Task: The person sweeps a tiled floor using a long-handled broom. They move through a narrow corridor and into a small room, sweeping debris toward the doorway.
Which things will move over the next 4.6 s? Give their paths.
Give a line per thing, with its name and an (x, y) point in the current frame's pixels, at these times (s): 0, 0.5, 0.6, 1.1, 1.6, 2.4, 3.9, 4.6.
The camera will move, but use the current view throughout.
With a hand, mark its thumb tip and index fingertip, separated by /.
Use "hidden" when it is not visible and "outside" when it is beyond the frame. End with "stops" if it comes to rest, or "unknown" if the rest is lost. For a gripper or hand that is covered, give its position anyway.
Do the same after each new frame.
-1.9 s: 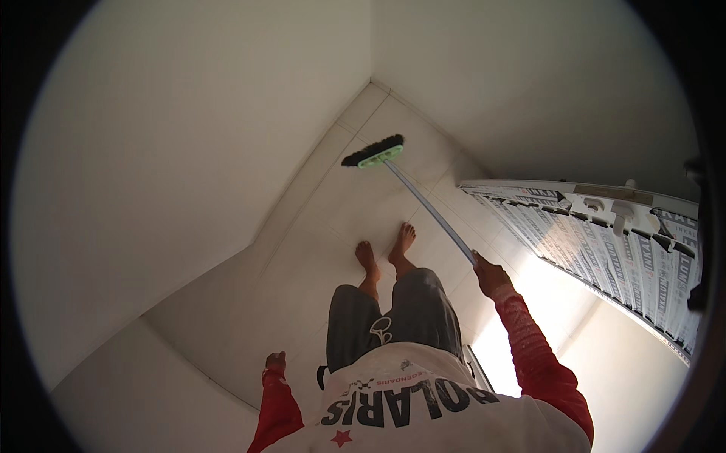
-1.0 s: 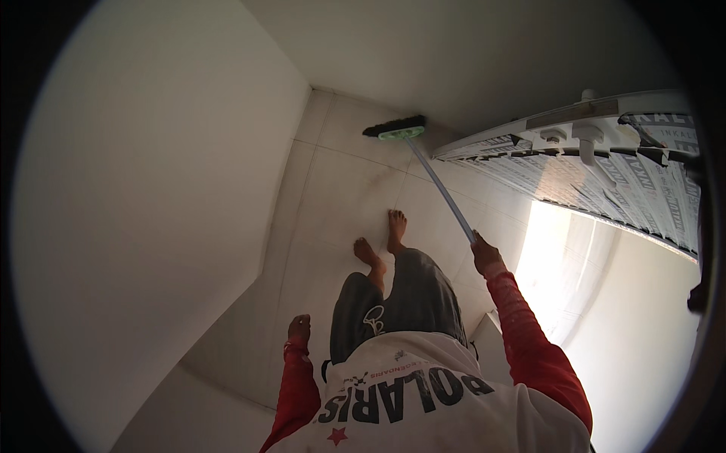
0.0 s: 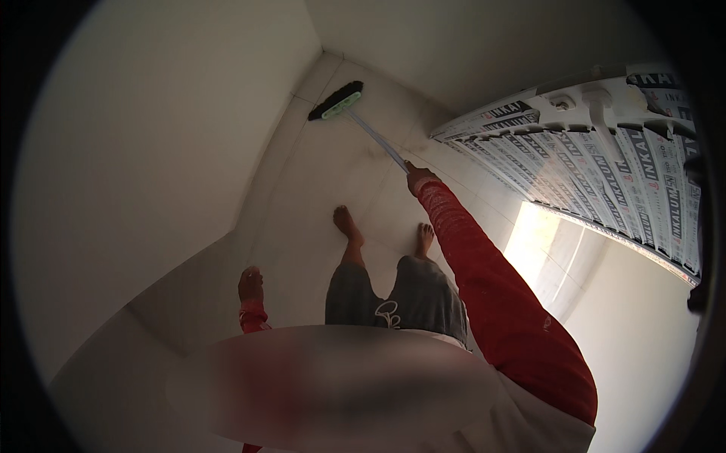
long-handled broom with green head and black bristles: (378, 138) (510, 240) (493, 225) (377, 201) (439, 214) (550, 257) (592, 363) (613, 328)
aluminium door covered in printed protective film: (584, 176) (584, 176) (584, 176) (584, 176) (584, 176) (584, 176) (626, 178) (656, 183)
left hand: (257, 270)/(258, 269) (348, 334)/(347, 339) (342, 316)/(338, 318) (374, 209)/(366, 175) (419, 199)/(409, 199) (520, 238)/(511, 237) (611, 190)/(620, 168) (593, 204)/(616, 193)
right hand: (413, 179)/(413, 165) (543, 296)/(542, 281) (538, 287)/(536, 270) (445, 246)/(430, 227) (520, 273)/(520, 270) (612, 302)/(604, 307) (621, 401)/(619, 400) (624, 380)/(633, 363)

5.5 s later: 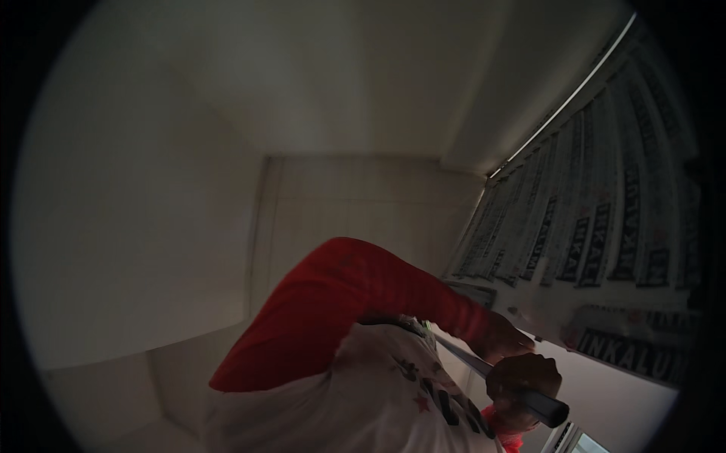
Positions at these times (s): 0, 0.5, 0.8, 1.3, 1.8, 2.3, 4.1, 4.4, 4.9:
long-handled broom with green head and black bristles: (471, 359) (342, 134) (278, 113) (332, 114) (364, 121) (445, 138) (528, 167) (526, 187) (514, 181)
aluminium door covered in printed protective film: (579, 215) (540, 287) stops
left hand: (498, 355)/(514, 354) (371, 177)/(361, 179) (289, 141)/(282, 147) (342, 145)/(345, 139) (353, 150)/(357, 148) (430, 166)/(437, 163) (507, 196)/(515, 197) (495, 211)/(503, 215) (485, 203)/(492, 204)
right hand: (493, 392)/(502, 380) (360, 8)/(365, 26) (306, 46)/(312, 52) (370, 49)/(370, 55) (414, 83)/(418, 89) (532, 112)/(530, 122) (603, 170)/(597, 173) (612, 182)/(607, 183) (596, 190)/(591, 193)

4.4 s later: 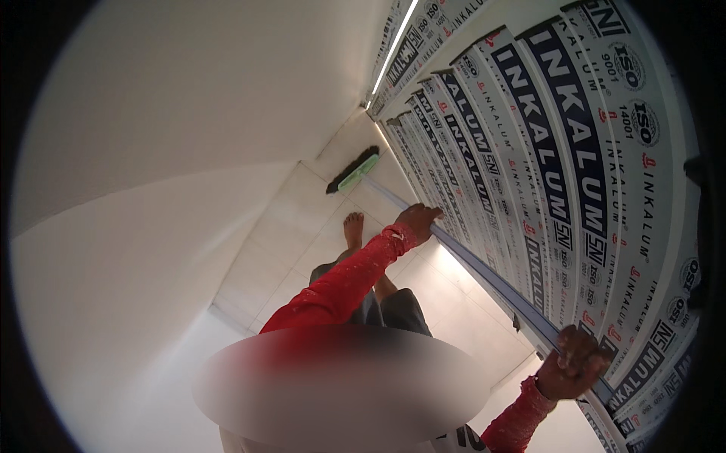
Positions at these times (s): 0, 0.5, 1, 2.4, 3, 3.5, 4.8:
long-handled broom with green head and black bristles: (454, 246) (431, 244) (431, 224) (378, 267) (457, 327) (413, 321) (489, 378)
left hand: (426, 223)/(438, 213) (407, 221)/(414, 211) (401, 202)/(406, 194) (348, 234)/(354, 225) (432, 293)/(443, 285) (388, 274)/(390, 267) (473, 337)/(471, 337)
right hand: (601, 357)/(590, 364) (577, 334)/(566, 342) (562, 310)/(554, 321) (497, 353)/(496, 348) (536, 411)/(536, 409) (480, 400)/(488, 395) (541, 448)/(537, 446)

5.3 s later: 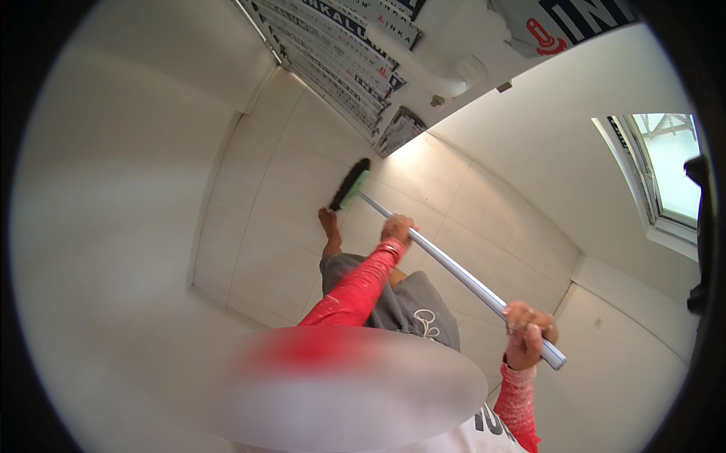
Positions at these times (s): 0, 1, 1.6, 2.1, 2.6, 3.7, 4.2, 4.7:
long-handled broom with green head and black bristles: (429, 247) (531, 298) (574, 274) (555, 214) (531, 116) (565, 181) (539, 51) (537, 45)
aluminium door covered in printed protective film: (369, 51) (333, 32) (164, 63) (262, 96) stops
left hand: (416, 225)/(408, 226) (396, 81)/(369, 62) (119, 233)/(89, 224) (407, 204)/(363, 188) (505, 108)/(497, 111) (517, 175)/(510, 179) (502, 51)/(499, 54) (495, 58)/(488, 61)
right hand: (532, 324)/(528, 330) (595, 318)/(594, 313) (604, 265)/(595, 261) (576, 197)/(571, 203) (608, 181)/(607, 171) (642, 196)/(633, 196) (604, 65)/(598, 64) (611, 42)/(607, 51)

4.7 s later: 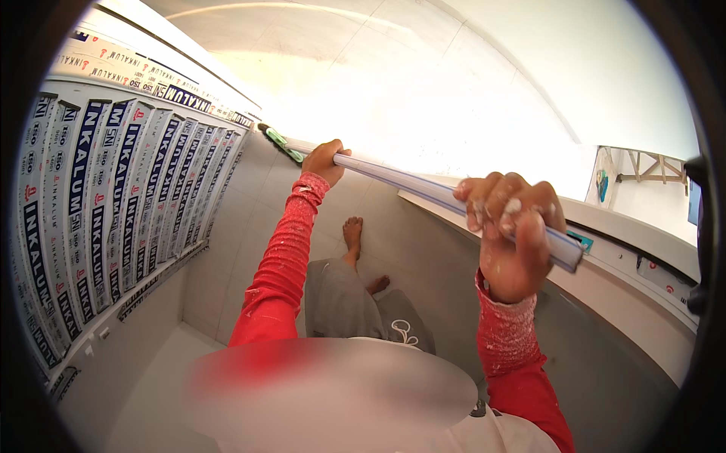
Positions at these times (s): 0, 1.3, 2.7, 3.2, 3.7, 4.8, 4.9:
long-handled broom with green head and black bristles: (369, 169) (202, 112) (277, 16) outside outside (520, 221) (555, 188)
aluminium door covered in printed protective film: (125, 204) (125, 204) (125, 204) (125, 204) (125, 204) (125, 204) (101, 187)
left hand: (353, 156)/(342, 161) (123, 247)/(107, 243) (304, 80)/(284, 78) (314, 18)/(313, 23) (317, 38)/(316, 43) (474, 186)/(481, 191) (496, 159)/(495, 163)

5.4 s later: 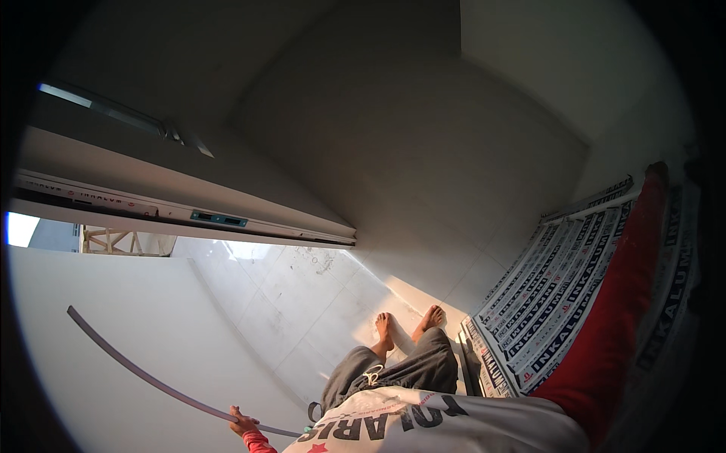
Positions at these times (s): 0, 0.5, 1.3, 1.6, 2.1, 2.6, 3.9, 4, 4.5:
long-handled broom with green head and black bristles: (198, 405) (233, 381) (282, 341) (292, 331) (230, 301) (197, 257) (146, 121) (154, 115) (157, 108)
aluminium door covered in printed protective film: (573, 289) (595, 278) outside (143, 448) (136, 402) (208, 370) hidden hidden hidden
left hand: (229, 405)/(237, 406) (257, 386)/(267, 388) (294, 348)/(305, 352) (305, 339)/(316, 345) (245, 307)/(253, 313) (202, 261)/(208, 267) (175, 122)/(176, 123) (181, 117)/(182, 119) (189, 114)/(190, 115)
right hand: (652, 151)/(660, 161) (635, 114)/(641, 118) (500, 183)/(565, 141) (407, 296)/(444, 273) (428, 329)/(471, 357) (501, 393)/(560, 399) (108, 108)/(114, 108) (120, 106)/(124, 107) (110, 97)/(111, 98)

